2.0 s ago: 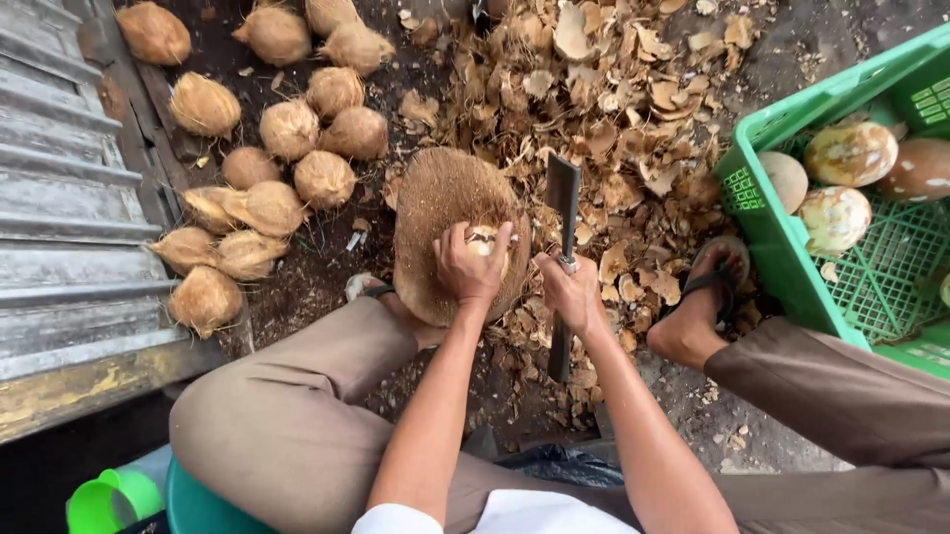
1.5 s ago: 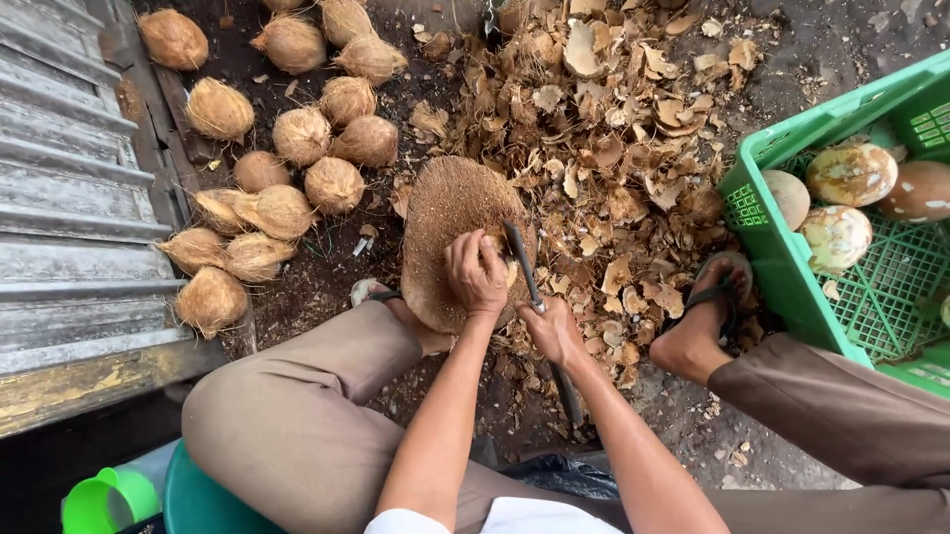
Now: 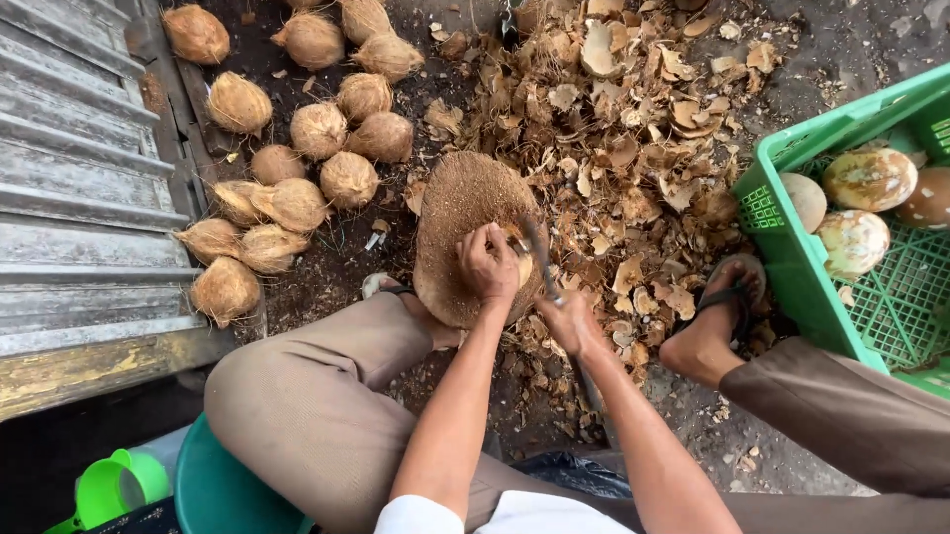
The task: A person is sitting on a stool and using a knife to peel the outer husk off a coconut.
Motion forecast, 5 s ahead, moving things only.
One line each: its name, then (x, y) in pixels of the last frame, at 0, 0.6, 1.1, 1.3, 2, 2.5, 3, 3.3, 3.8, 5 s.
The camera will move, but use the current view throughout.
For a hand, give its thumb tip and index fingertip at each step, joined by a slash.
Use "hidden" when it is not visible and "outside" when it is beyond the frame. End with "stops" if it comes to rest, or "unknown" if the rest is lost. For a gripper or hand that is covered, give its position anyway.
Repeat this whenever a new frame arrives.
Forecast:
dark long-handled knife: (558, 304) (570, 279) (576, 281) (554, 307) (566, 289) (580, 309) (552, 305) (567, 283) (540, 307) (559, 302)
left hand: (493, 229)/(499, 230) (490, 234)/(498, 232) (498, 229)/(501, 230) (501, 225)/(498, 230) (483, 230)/(486, 238) (489, 238)/(464, 242) (478, 240)/(480, 237) (478, 241)/(480, 236) (483, 244)/(481, 238) (502, 241)/(479, 238)
right hand: (535, 301)/(542, 321) (548, 278)/(551, 299) (544, 279)/(550, 304) (532, 300)/(535, 322) (536, 283)/(538, 307) (553, 307)/(557, 312) (528, 305)/(530, 318) (543, 273)/(544, 299) (520, 305)/(527, 324) (549, 295)/(541, 299)

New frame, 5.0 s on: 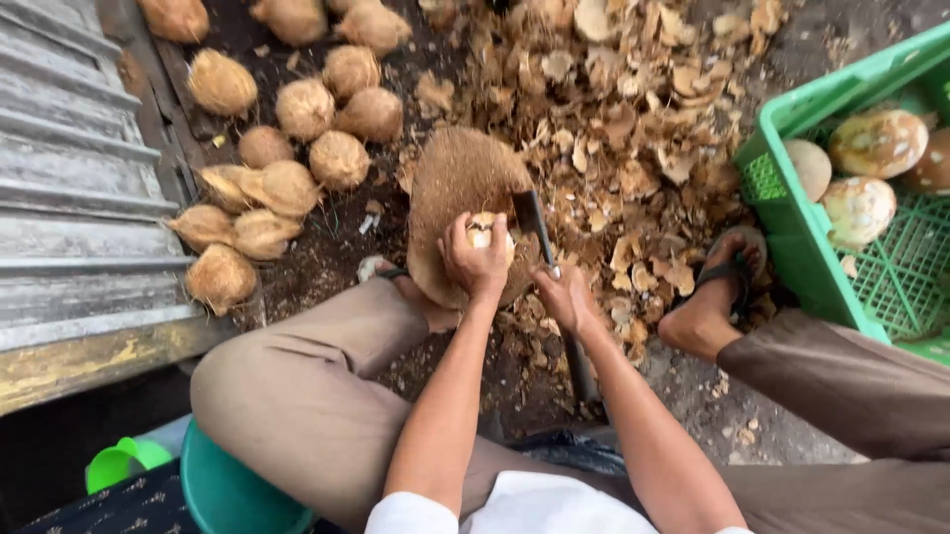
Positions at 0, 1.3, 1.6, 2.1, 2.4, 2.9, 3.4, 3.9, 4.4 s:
dark long-handled knife: (557, 279) (560, 264) (569, 271) (554, 283) (577, 263) (550, 301) (589, 267) (551, 276) (549, 255)
left hand: (497, 218)/(473, 216) (479, 218)/(471, 225) (483, 215)/(473, 218) (490, 219)/(476, 217) (478, 216)/(471, 218) (465, 214)/(461, 217) (519, 230)/(483, 205) (472, 202)/(479, 219) (472, 208)/(480, 218)
right hand: (546, 272)/(538, 276) (538, 254)/(542, 281) (547, 261)/(549, 281) (530, 272)/(535, 291) (555, 252)/(558, 268) (532, 294)/(534, 310) (568, 250)/(567, 269) (526, 270)/(534, 290) (523, 248)/(530, 273)

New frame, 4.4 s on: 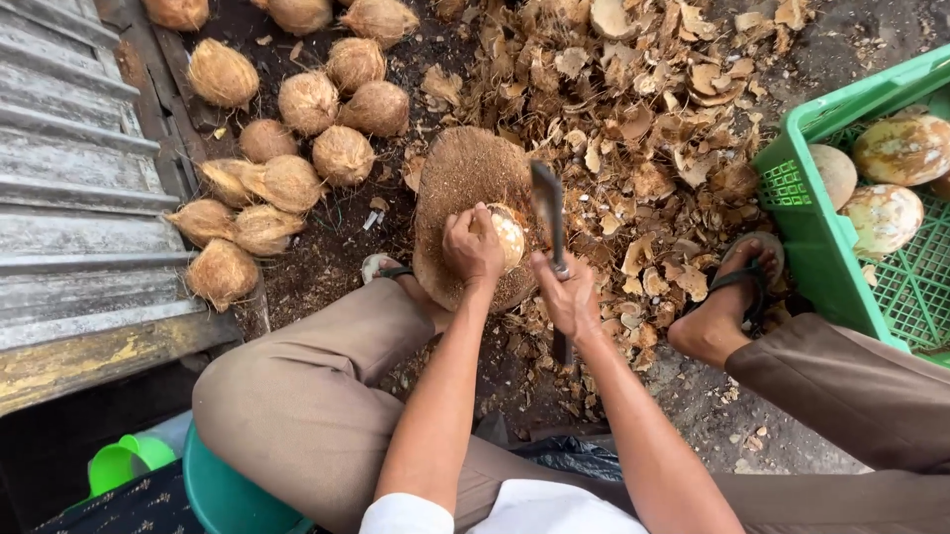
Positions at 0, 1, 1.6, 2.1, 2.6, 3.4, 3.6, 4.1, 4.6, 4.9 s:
dark long-handled knife: (560, 264) (553, 291) (560, 293) (553, 298) (583, 276) (564, 294) (576, 264) (577, 269) (593, 268) (563, 271)
left hand: (480, 211)/(488, 220) (485, 215)/(489, 219) (495, 216)/(487, 220) (513, 213)/(488, 219) (490, 218)/(484, 211) (489, 221)/(485, 220) (488, 220)/(485, 217) (486, 220)/(478, 224) (479, 208)/(488, 218) (481, 204)/(486, 220)
right hand: (534, 257)/(539, 282) (528, 280)/(534, 301) (539, 280)/(540, 300) (528, 279)/(528, 300) (556, 261)/(560, 281) (541, 283)/(548, 306) (551, 259)/(554, 286) (552, 261)/(557, 289) (567, 255)/(570, 277) (537, 263)/(543, 284)

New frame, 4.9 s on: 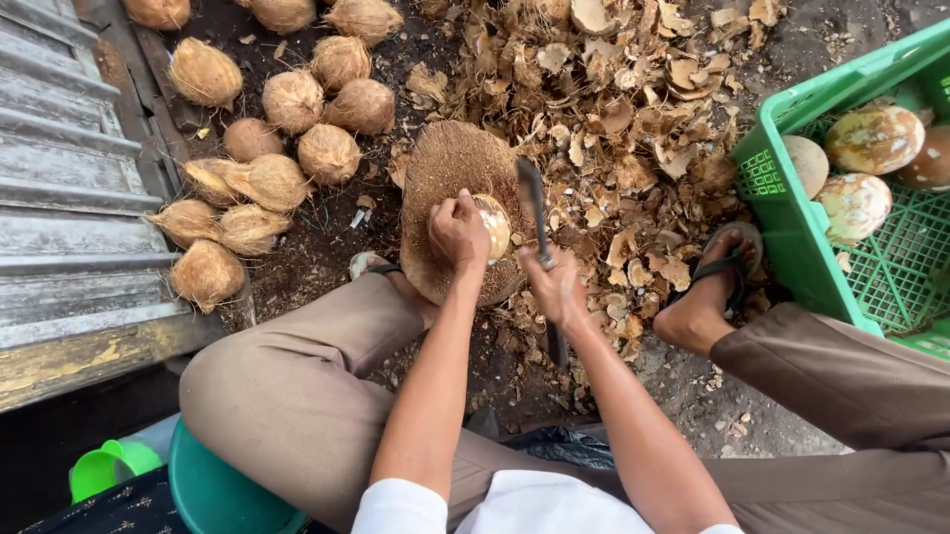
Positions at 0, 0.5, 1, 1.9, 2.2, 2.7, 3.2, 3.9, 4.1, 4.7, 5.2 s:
dark long-handled knife: (546, 260) (533, 269) (548, 256) (538, 281) (564, 275) (573, 263) (558, 270) (561, 272) (565, 261) (579, 265) (556, 283)
left hand: (465, 197)/(470, 213) (468, 198)/(473, 210) (464, 196)/(472, 213) (470, 192)/(466, 202) (522, 231)/(479, 201) (482, 219)/(479, 209) (482, 217)/(480, 211) (486, 217)/(481, 212) (484, 218)/(482, 211) (498, 213)/(475, 214) (477, 210)/(468, 221)
right hand: (521, 252)/(527, 274) (510, 261)/(519, 279) (519, 250)/(527, 274) (512, 279)/(518, 296) (535, 268)/(538, 265) (546, 254)/(547, 266) (535, 263)/(531, 277) (532, 256)/(536, 283) (543, 255)/(541, 273) (551, 255)/(555, 269) (535, 274)/(537, 295)

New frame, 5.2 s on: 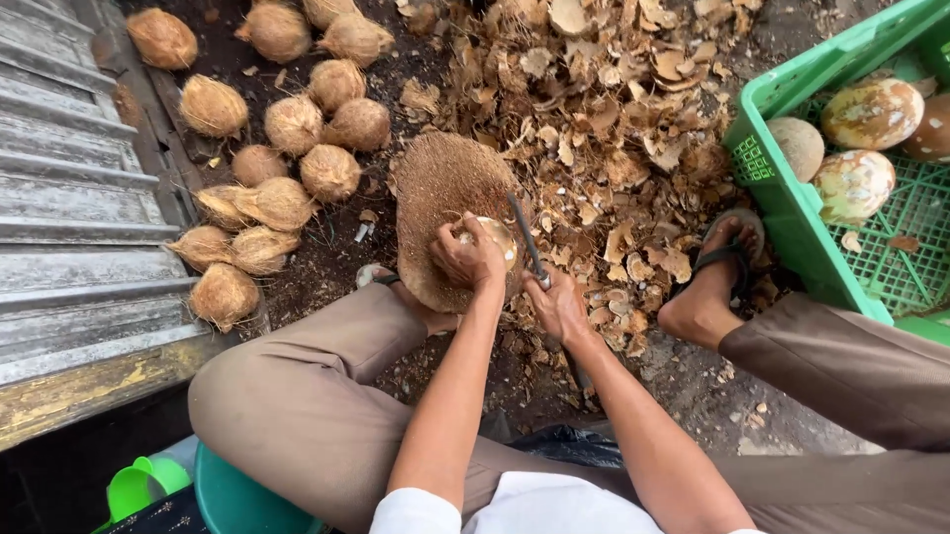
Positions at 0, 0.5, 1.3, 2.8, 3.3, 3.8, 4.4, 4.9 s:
dark long-handled knife: (545, 283) (554, 269) (545, 271) (555, 287) (587, 276) (553, 271) (537, 282) (537, 262)
left hand: (465, 216)/(459, 227) (471, 216)/(463, 224) (468, 215)/(462, 218) (511, 253)/(458, 238) (481, 244)/(457, 226) (484, 225)/(475, 220) (472, 227)/(471, 216) (475, 226)/(473, 215)
right hand: (523, 275)/(527, 297) (528, 264)/(536, 286) (521, 262)/(527, 284) (528, 285)/(538, 301) (563, 260)/(563, 277) (528, 260)/(532, 279) (515, 274)/(520, 294) (512, 254)/(518, 278)

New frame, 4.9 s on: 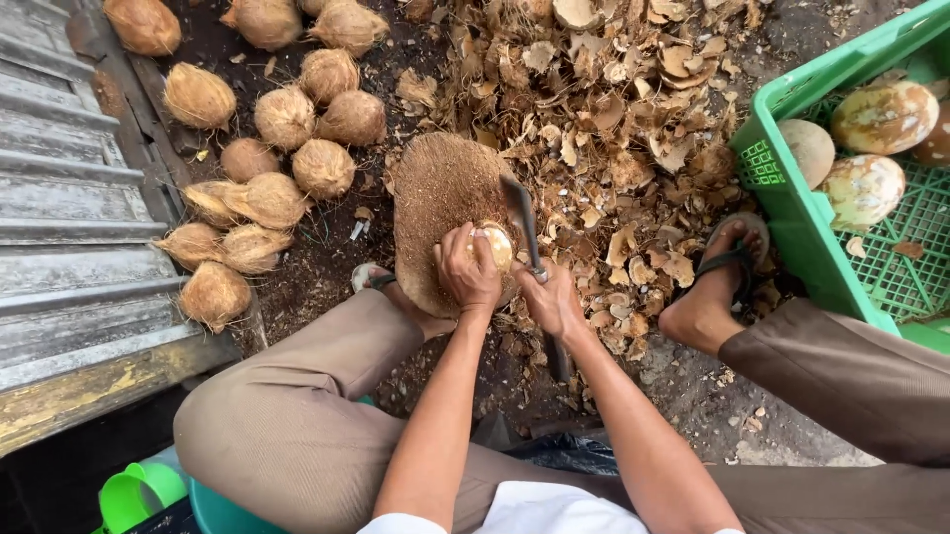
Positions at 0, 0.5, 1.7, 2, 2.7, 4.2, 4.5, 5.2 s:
dark long-handled knife: (540, 274) (558, 261) (551, 278) (576, 267) (570, 271) (557, 262) (543, 286) (540, 304)
left hand: (476, 235)/(474, 222) (476, 235)/(475, 223) (493, 239)/(475, 226) (508, 246)/(482, 237) (481, 232)/(475, 231) (478, 212)/(477, 225) (470, 212)/(471, 225) (479, 218)/(483, 234)
right hand: (515, 267)/(521, 290) (535, 254)/(539, 276) (524, 271)/(531, 292) (547, 256)/(561, 277) (543, 261)/(553, 283) (531, 254)/(534, 278) (518, 280)/(522, 299) (520, 297)/(531, 321)

